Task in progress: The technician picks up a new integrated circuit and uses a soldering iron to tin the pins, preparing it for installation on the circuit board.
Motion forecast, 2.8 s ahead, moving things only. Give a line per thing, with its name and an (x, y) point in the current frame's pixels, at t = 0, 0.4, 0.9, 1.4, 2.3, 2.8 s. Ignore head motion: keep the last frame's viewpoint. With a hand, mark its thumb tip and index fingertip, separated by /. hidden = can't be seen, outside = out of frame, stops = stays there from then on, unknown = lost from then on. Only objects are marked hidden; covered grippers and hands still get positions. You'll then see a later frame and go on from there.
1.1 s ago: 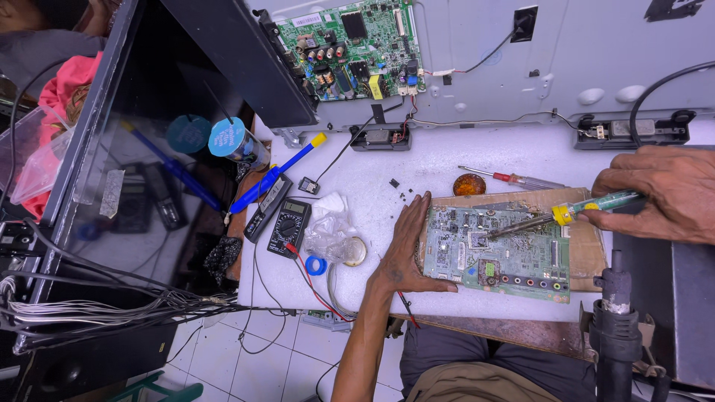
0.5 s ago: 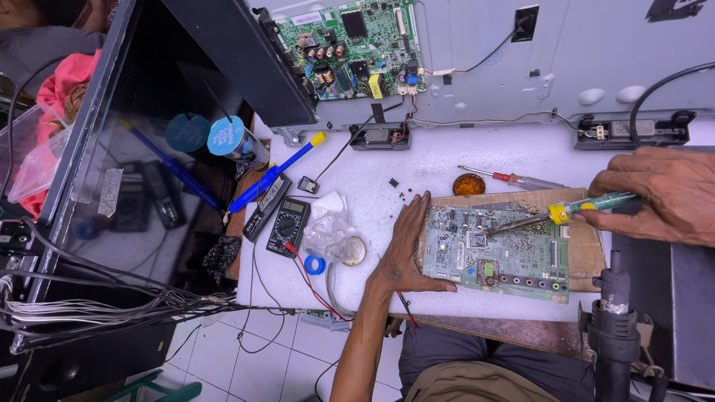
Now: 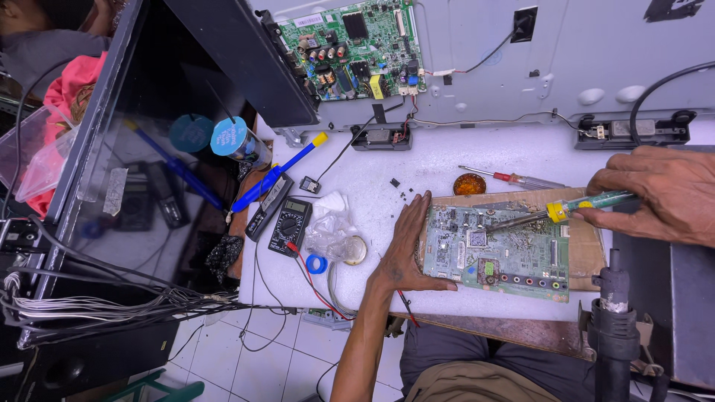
crumpled clear plastic bag: (330, 233) (330, 233) (330, 233) (330, 233) (335, 218) (365, 233)
left hand: (456, 297)/(427, 206) (457, 296)/(427, 206) (454, 297)/(425, 206) (454, 296)/(426, 207) (316, 214)/(313, 214) (371, 204)/(364, 185)
right hand: (573, 222)/(584, 199) (586, 223)/(594, 202) (570, 222)/(578, 201) (585, 228)/(590, 206) (589, 218)/(594, 198) (585, 217)/(594, 195)

